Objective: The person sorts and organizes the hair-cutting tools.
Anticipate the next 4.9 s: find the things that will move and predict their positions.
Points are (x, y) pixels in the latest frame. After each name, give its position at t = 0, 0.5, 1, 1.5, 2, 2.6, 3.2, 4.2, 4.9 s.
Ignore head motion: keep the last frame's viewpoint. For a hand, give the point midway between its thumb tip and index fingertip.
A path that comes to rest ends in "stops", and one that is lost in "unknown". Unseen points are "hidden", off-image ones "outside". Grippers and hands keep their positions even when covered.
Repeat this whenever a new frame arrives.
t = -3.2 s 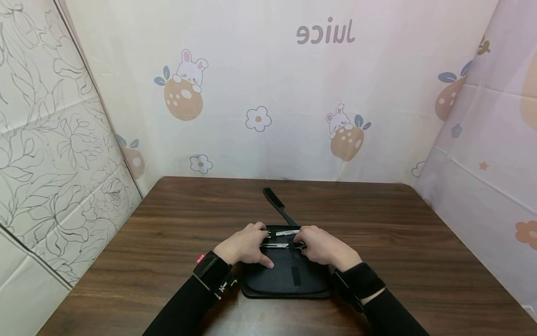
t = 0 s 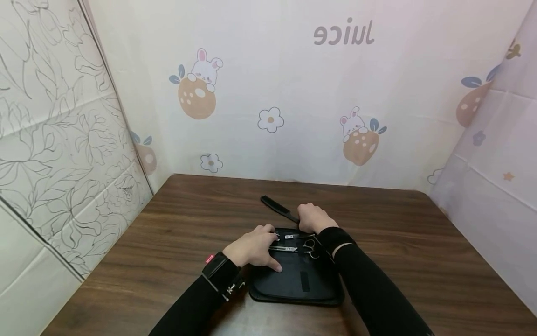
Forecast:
black comb: (286, 212) (286, 212) (284, 216) (287, 220) (292, 221) (291, 235) (293, 247) (286, 269) (270, 271)
left hand: (289, 254) (289, 254) (289, 255) (289, 253) (287, 226) (289, 238) (295, 255) (276, 272) (260, 270)
right hand: (310, 226) (311, 227) (311, 220) (320, 226) (323, 227) (319, 242) (317, 259) (320, 273) (319, 275)

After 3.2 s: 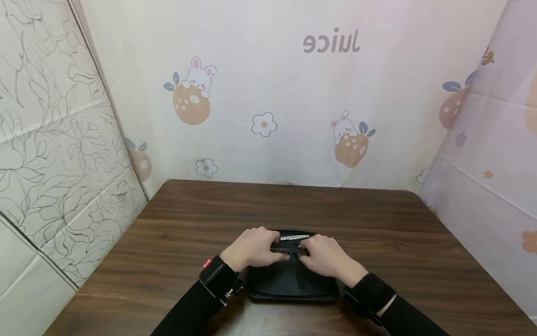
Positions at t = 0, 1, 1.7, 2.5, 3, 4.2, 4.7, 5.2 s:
black comb: (288, 246) (282, 268) (266, 270) (264, 272) (269, 275) (275, 274) (279, 275) (282, 275)
left hand: (290, 255) (272, 271) (256, 270) (259, 273) (264, 276) (272, 276) (277, 276) (279, 278)
right hand: (311, 258) (315, 271) stops

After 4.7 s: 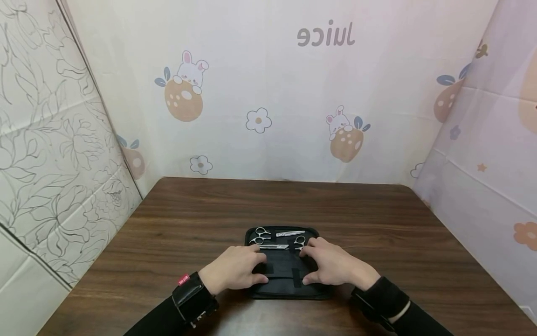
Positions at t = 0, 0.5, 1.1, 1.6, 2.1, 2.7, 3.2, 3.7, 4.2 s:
black comb: (276, 273) (279, 274) (279, 275) (282, 274) (285, 274) stops
left hand: (274, 275) (276, 277) (265, 279) (268, 276) (273, 277) (277, 276) (271, 276) (261, 276) (264, 276)

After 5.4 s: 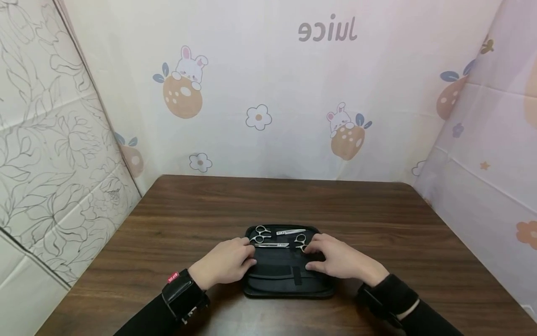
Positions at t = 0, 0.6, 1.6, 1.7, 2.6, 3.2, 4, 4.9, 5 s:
black zippered tool case: (287, 261) (287, 261) (287, 261) (287, 261) (287, 259) (285, 250) (283, 237) stops
left hand: (260, 265) (255, 239) (259, 232) (259, 232) (262, 228) (261, 218) (260, 208) stops
right hand: (313, 262) (322, 238) (322, 231) (322, 230) (320, 228) (321, 219) (320, 210) stops

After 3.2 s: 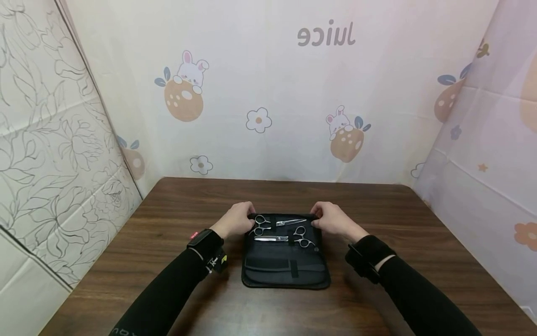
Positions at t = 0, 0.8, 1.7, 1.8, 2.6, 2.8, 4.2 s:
black zippered tool case: (285, 251) (283, 238) (282, 235) (282, 235) (281, 241) (281, 243) (283, 236)
left hand: (262, 219) (260, 209) (261, 211) (262, 213) (272, 222) (273, 227) (275, 234)
right hand: (320, 220) (320, 211) (319, 213) (318, 214) (314, 222) (313, 227) (305, 235)

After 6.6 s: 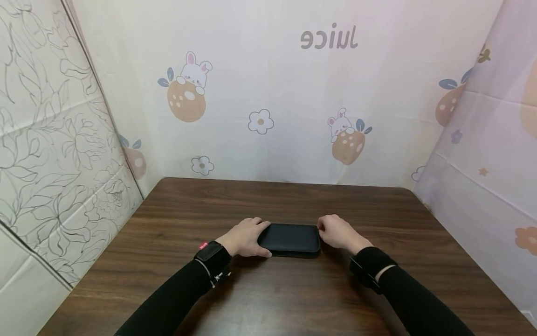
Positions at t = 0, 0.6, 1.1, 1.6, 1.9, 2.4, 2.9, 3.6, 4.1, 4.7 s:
right hand: (327, 233) (331, 236) (333, 238) (333, 238) (330, 237) (331, 238) (333, 240) (334, 241) (334, 245) (335, 251)

